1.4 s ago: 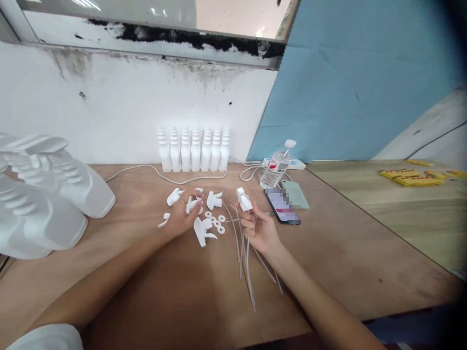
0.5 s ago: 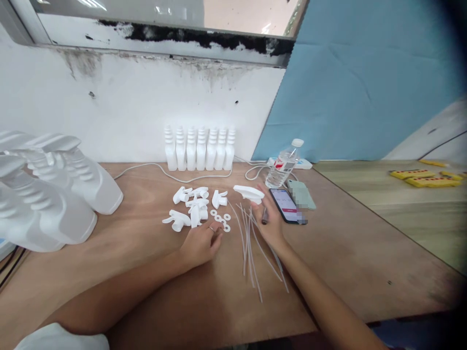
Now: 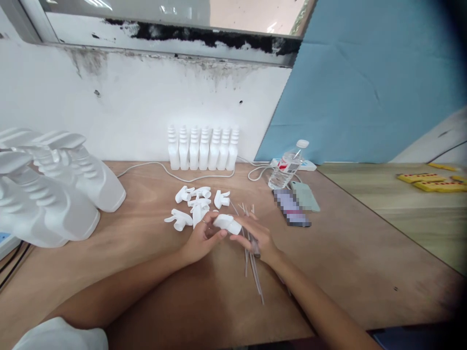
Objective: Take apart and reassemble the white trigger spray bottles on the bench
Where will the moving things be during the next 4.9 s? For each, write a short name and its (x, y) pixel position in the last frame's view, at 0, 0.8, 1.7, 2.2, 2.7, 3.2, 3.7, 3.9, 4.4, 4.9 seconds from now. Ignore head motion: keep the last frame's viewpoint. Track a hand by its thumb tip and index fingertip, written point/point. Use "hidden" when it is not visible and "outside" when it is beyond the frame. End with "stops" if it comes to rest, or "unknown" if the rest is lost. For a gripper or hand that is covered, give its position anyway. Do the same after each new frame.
white trigger spray head: (228, 224) (214, 222) (217, 224) (212, 218) (212, 220) (214, 220) stops
thin metal tool with gray handle: (252, 243) (265, 233) (257, 227) (249, 231) (242, 247) (257, 239) (254, 239) (252, 240) (246, 249) (249, 244)
left hand: (227, 233)/(225, 220) (215, 211)/(214, 226) (218, 213)/(216, 227) (211, 208)/(212, 224) (212, 209)/(217, 225) stops
right hand: (232, 235)/(229, 218) (256, 223)/(248, 227) (245, 212)/(242, 225) (235, 224)/(226, 225) (228, 237)/(218, 225) (244, 229)/(229, 229) (238, 228)/(224, 222) (234, 233)/(220, 220) (233, 239)/(219, 228) (236, 233)/(226, 222)

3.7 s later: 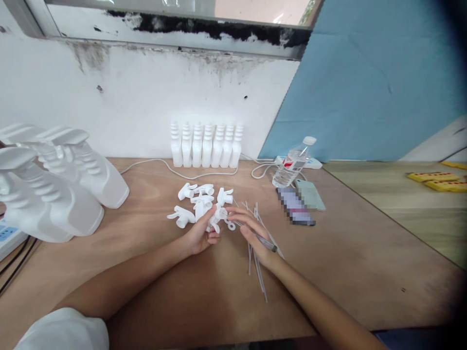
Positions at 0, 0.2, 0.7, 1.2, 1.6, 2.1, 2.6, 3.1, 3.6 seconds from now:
white trigger spray head: (217, 217) (217, 217) (218, 217) (219, 217) (220, 219) (222, 221) (223, 222) (215, 212) (184, 197)
thin metal tool with gray handle: (259, 237) (256, 239) (250, 247) (253, 242) (264, 237) (263, 225) (252, 219) (265, 214) (261, 219)
left hand: (216, 206)/(218, 223) (216, 206)/(219, 223) (218, 206)/(220, 222) (219, 207)/(218, 225) (219, 207)/(217, 227) (223, 211)/(222, 227) (225, 213)/(221, 228) (221, 206)/(218, 212) (190, 194)/(180, 194)
right hand: (242, 226)/(228, 220) (238, 231)/(224, 218) (236, 237)/(223, 225) (240, 231)/(230, 220) (249, 225)/(241, 228) (251, 213)/(241, 223) (249, 202)/(243, 219) (254, 203)/(249, 216) (247, 208)/(244, 221)

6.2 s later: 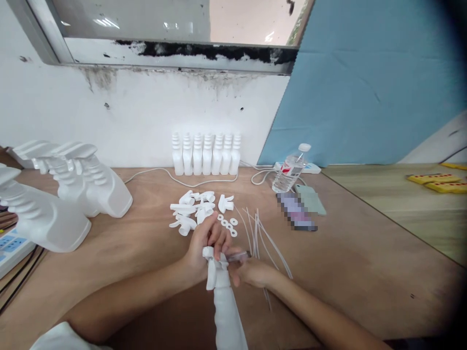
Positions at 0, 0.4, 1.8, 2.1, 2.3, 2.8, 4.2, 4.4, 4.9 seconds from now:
thin metal tool with gray handle: (237, 257) (268, 224) hidden hidden hidden hidden (276, 208) (280, 206) (269, 229)
white plastic bottle: (230, 326) (232, 297) (221, 235) (199, 218) (186, 208) (229, 160) (228, 165) stops
white trigger spray head: (214, 264) (253, 207) (295, 205) (359, 242) (373, 202) (292, 197) (266, 194) (262, 195) (241, 217)
translucent dip tube: hidden hidden hidden (297, 246) (289, 204) (278, 258) (267, 253) (269, 252) (263, 271)
left hand: (217, 210)/(207, 244) (229, 211)/(228, 206) (223, 214)/(226, 226) unknown
right hand: (230, 284)/(220, 265) (253, 220)/(243, 225) (282, 216)/(272, 206) (339, 236)/(320, 222) (355, 214)/(343, 200) (297, 206)/(284, 202) (271, 204)/(277, 213) (267, 203)/(266, 204) (251, 222)/(248, 218)

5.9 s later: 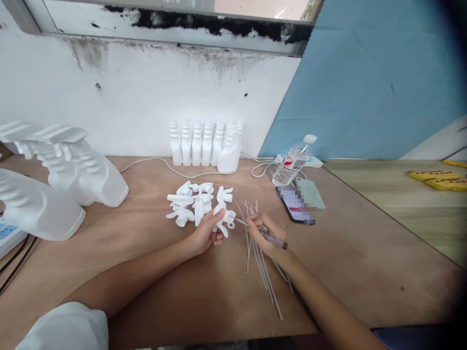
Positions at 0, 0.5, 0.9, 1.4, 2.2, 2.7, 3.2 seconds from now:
thin metal tool with gray handle: (264, 234) (263, 234) (263, 224) (260, 222) (260, 235) (267, 229) (261, 227)
white trigger spray head: (223, 218) (223, 217) (224, 218) (220, 216) (222, 213) (218, 209) (228, 225)
small white ring washer: hidden hidden hidden hidden (232, 211) (239, 254) (239, 254)
left hand: (224, 209)/(223, 219) (227, 212)/(222, 220) (225, 210)/(217, 225) (218, 205)/(208, 227) (219, 204)/(217, 225) (223, 212)/(217, 210) (231, 230)/(224, 223)
right hand: (249, 223)/(251, 230) (245, 227)/(249, 231) (247, 219)/(254, 225) (245, 215)/(251, 221) (246, 221)/(235, 213) (252, 214)/(240, 222) (240, 224)/(247, 241)

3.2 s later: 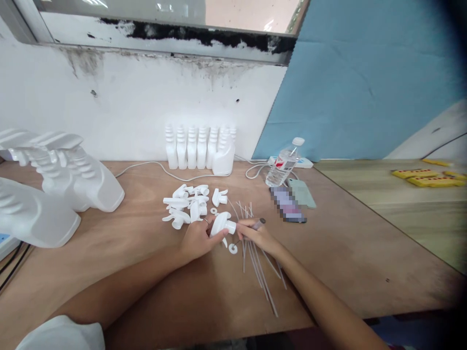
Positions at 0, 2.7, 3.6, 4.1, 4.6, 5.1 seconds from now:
thin metal tool with gray handle: (254, 227) (254, 223) (252, 237) hidden hidden hidden
white plastic bottle: (42, 218) (164, 244) (243, 305) (236, 238) (231, 240) (229, 238)
white trigger spray head: hidden (113, 183) (230, 234) (267, 186) (273, 186) (267, 187)
left hand: (226, 231)/(219, 224) (127, 174)/(125, 170) (235, 227)/(231, 221) (235, 247)/(229, 225) (228, 239)/(230, 231) (228, 236)/(227, 229)
right hand: (234, 224)/(242, 241) (240, 214)/(237, 216) (239, 251)/(228, 243) (272, 194)/(260, 198) (275, 198)/(263, 195) (268, 199)/(260, 196)

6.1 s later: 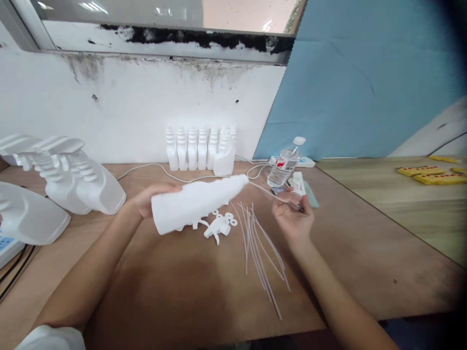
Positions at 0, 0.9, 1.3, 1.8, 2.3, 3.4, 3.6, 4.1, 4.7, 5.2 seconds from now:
thin metal tool with gray handle: (293, 205) (279, 206) (280, 208) (263, 218) (261, 208) (243, 222) (244, 220) (249, 223) (245, 229) (244, 238)
white plastic bottle: (214, 193) (204, 159) stops
white trigger spray head: (298, 186) (270, 187) (270, 189) (248, 197) (224, 232) (210, 254) (211, 251) (211, 232) stops
translucent dip tube: (267, 192) (271, 247) (270, 248) (283, 275) (284, 272) (282, 280) stops
right hand: (300, 195)/(300, 190) (277, 197)/(269, 193) (276, 197)/(269, 195) (256, 207)/(257, 210) (251, 204)/(251, 194) (238, 218)/(232, 223) (239, 216)/(233, 220) (252, 215)/(243, 222) (239, 223)/(234, 229) (230, 242)/(232, 241)

